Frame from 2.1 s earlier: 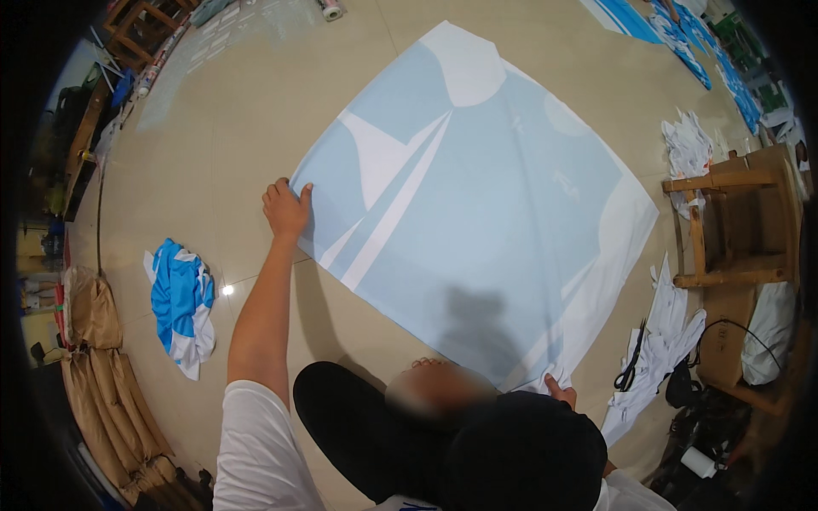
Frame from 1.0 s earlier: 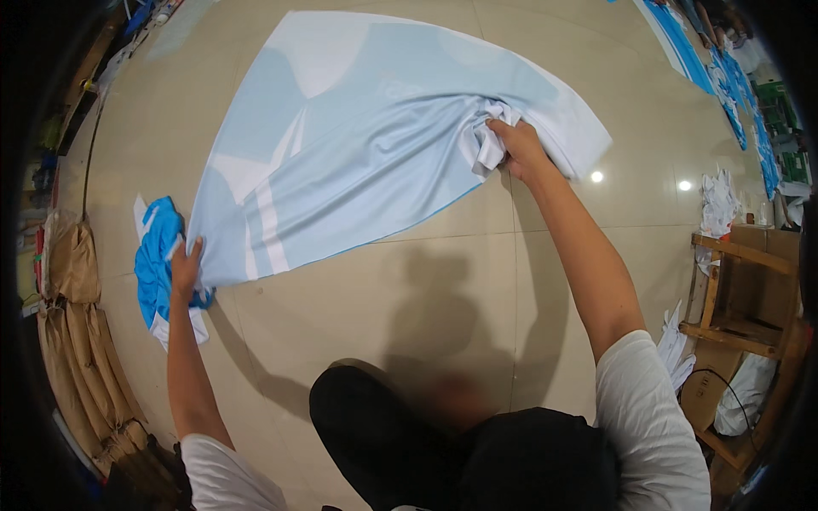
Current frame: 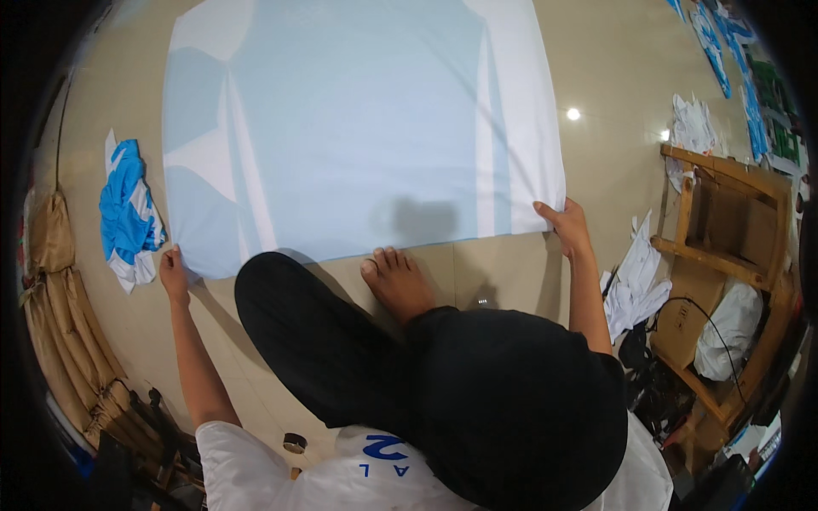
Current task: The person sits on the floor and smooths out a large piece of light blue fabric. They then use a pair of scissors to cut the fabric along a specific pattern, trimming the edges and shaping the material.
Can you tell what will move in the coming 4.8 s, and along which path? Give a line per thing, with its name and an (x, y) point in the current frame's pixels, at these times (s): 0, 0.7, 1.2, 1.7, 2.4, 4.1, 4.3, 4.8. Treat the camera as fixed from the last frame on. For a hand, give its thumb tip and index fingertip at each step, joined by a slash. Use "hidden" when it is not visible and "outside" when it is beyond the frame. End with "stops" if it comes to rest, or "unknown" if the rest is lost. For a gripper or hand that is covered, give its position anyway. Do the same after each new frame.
left hand: (176, 245)/(181, 255) (174, 248)/(179, 256) (173, 251)/(176, 257) (169, 250)/(175, 255) (163, 248)/(160, 250) (491, 215)/(499, 185) (458, 186)/(475, 159) (311, 85)/(294, 58)
right hand: (537, 204)/(540, 199) (556, 218)/(559, 220) (558, 225)/(559, 229) (558, 231)/(559, 234) (554, 236)/(555, 237) (434, 103)/(448, 67) (448, 73)/(476, 48) (421, 26)/(442, 0)

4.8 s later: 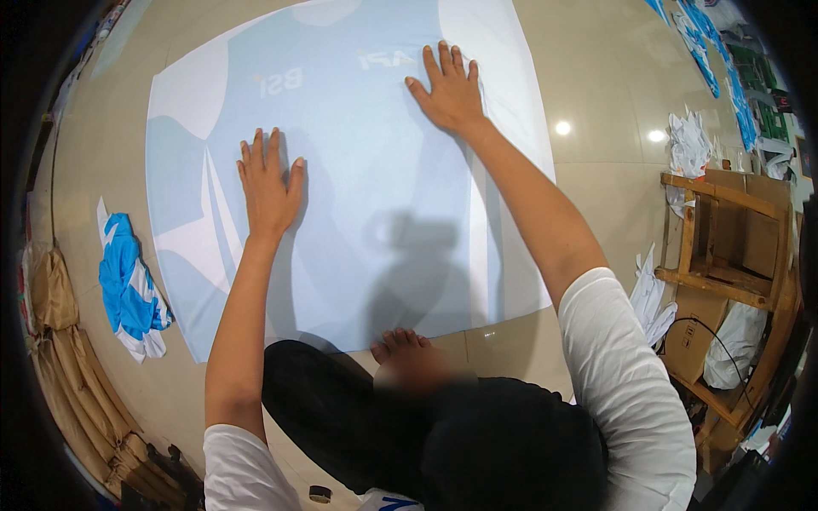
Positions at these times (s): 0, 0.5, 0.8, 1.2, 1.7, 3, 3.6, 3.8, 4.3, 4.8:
light blue and white printed fabric: (348, 172) (345, 165) (337, 163) (335, 158) (333, 166) (316, 197) (313, 211) (312, 213) (326, 216) (346, 188)
left hand: (299, 160)/(278, 129) (300, 149)/(276, 121) (303, 106)/(282, 80) (317, 68)/(296, 43) (302, 71)/(279, 49) (218, 215)/(194, 198) (216, 298)/(189, 287) (215, 311)/(187, 303) (214, 314)/(187, 308) (246, 329)/(216, 321)
right hand: (410, 80)/(430, 47) (414, 76)/(425, 38) (408, 36)/(422, 4) (411, 17)/outside (381, 19)/outside (389, 132)/(397, 94) (391, 129)/(399, 92) (394, 129)/(402, 92) (492, 241)/(515, 206) (519, 279)/(543, 249)

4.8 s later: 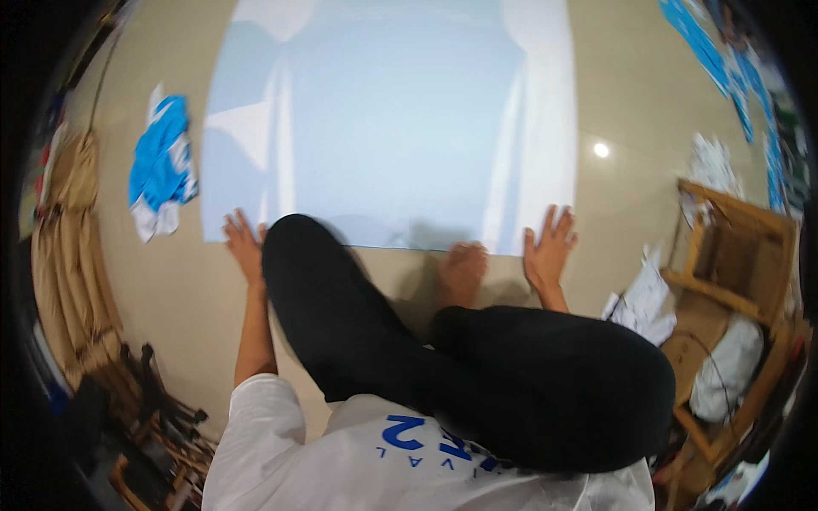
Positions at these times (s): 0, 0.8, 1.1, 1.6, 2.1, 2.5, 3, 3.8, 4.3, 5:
light blue and white printed fabric: (396, 109) (396, 118) (391, 113) (404, 111) (404, 108) (403, 98) (402, 89) (402, 105) (396, 95) (385, 96)
left hand: (263, 223)/(237, 209) (285, 238)/(266, 212) (269, 250)/(253, 227) (364, 184)/(355, 148) (433, 225)/(437, 187) (437, 163)/(429, 126) (447, 38)/(436, 11) outside (246, 38)/(232, 29) (234, 179)/(210, 172)
right hand: (531, 234)/(559, 211) (426, 220)/(428, 182) (401, 269)/(380, 238) (413, 221)/(422, 181) (500, 205)/(531, 184) (490, 129)/(518, 107) (488, 21)/(511, 4) unknown

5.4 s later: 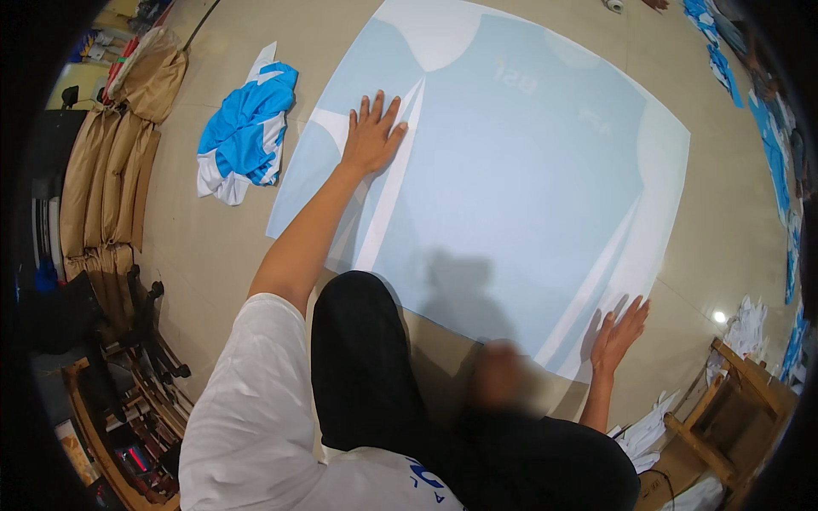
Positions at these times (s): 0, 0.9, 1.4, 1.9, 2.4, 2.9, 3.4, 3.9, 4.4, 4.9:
light blue and white printed fabric: (498, 192) (497, 192) (494, 191) (492, 191) (498, 195) (489, 183) (525, 230) (517, 212) (524, 216) (529, 223)
black scissors: (600, 448) (600, 448) (600, 448) (600, 448) (600, 448) (600, 448) (600, 440) (590, 446) (560, 426) (526, 400)
left hand: (403, 125)/(390, 97) (442, 106)/(424, 74) (451, 176)/(445, 136) (372, 217)/(361, 179) (303, 220)/(281, 201) (283, 203)/(264, 188) (524, 356)/(536, 347) (528, 362)/(535, 356) (529, 356)/(534, 355) (534, 359)/(538, 357)
right hand: (613, 311)/(642, 297) (598, 352)/(627, 341) unknown

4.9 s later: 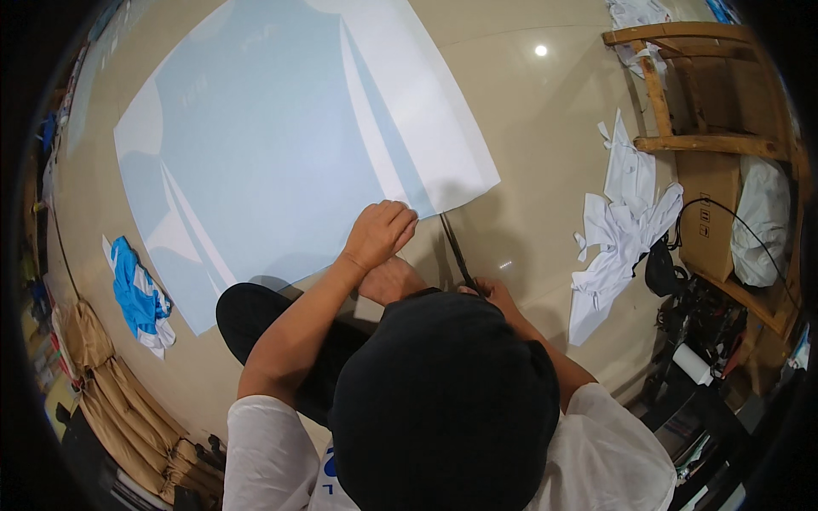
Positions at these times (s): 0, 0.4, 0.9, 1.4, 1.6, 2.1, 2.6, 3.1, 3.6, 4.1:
black scissors: (459, 258) (453, 248) (452, 244) (452, 244) (452, 245) (454, 240) (448, 234) (449, 234) (445, 224) (442, 219)
right hand: (460, 288)/(465, 299) (452, 275)/(462, 288) (450, 270)/(462, 285) (451, 271)/(466, 285) (452, 272)/(466, 286) (453, 267)/(465, 280) (450, 261)/(462, 273) (451, 262)/(462, 274) (447, 250)/(457, 263) (444, 247)/(455, 259)

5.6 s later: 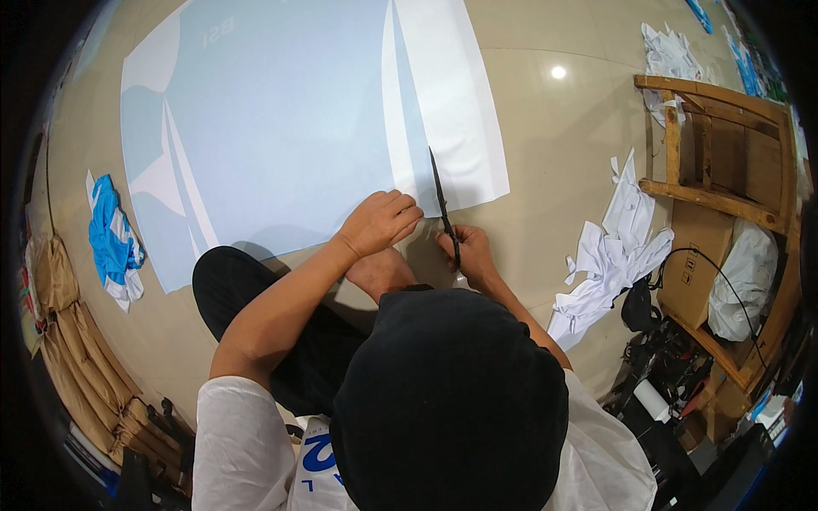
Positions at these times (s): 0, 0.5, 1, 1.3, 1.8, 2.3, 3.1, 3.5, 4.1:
black scissors: (444, 207) (440, 196) (439, 191) (439, 193) (437, 182) (436, 177) (434, 168) (434, 163) (432, 151)
right hand: (437, 234)/(444, 248) (435, 221)/(444, 238) (431, 215)/(442, 233) (432, 216)/(442, 235) (429, 206)/(439, 223) (429, 200)/(441, 219) (427, 192)/(438, 211) (424, 187)/(435, 205) (424, 176)/(436, 195)

